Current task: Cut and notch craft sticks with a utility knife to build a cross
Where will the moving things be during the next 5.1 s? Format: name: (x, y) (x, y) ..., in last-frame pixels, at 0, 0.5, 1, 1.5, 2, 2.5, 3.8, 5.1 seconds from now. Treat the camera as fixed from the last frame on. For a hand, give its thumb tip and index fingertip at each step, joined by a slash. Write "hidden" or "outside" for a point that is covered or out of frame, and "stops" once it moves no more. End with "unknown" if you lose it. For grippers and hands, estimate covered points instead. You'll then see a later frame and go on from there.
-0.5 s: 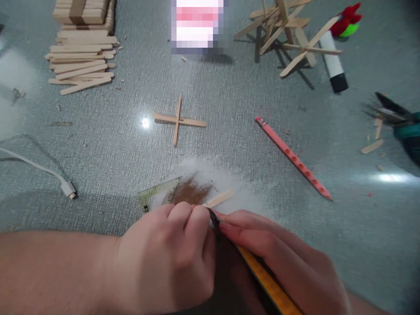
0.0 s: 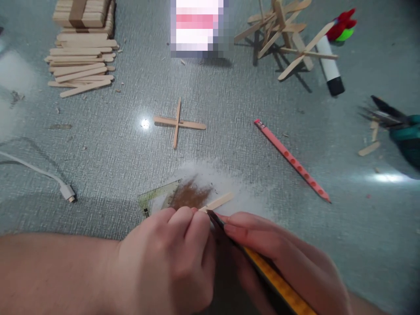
yellow and black utility knife: (264, 271) (258, 276) (311, 268) (344, 279) (339, 283) (346, 278) (260, 298) (256, 297)
single wooden craft stick: (213, 204) (213, 205) (211, 208) (218, 197) (216, 213) (220, 213) (199, 231) (201, 229)
left hand: (209, 237)/(206, 251) (210, 235)/(205, 247) (205, 247)/(194, 264) (209, 214)/(223, 206) (205, 221)/(193, 223) (207, 218)/(231, 197) (192, 254)/(223, 216) (191, 251)/(224, 216)
right hand: (233, 248)/(224, 238) (225, 259)/(216, 246) (259, 239)/(253, 222) (273, 234)/(260, 221) (262, 235)/(256, 219) (270, 234)/(264, 222) (233, 262)/(216, 260) (230, 266)/(215, 266)

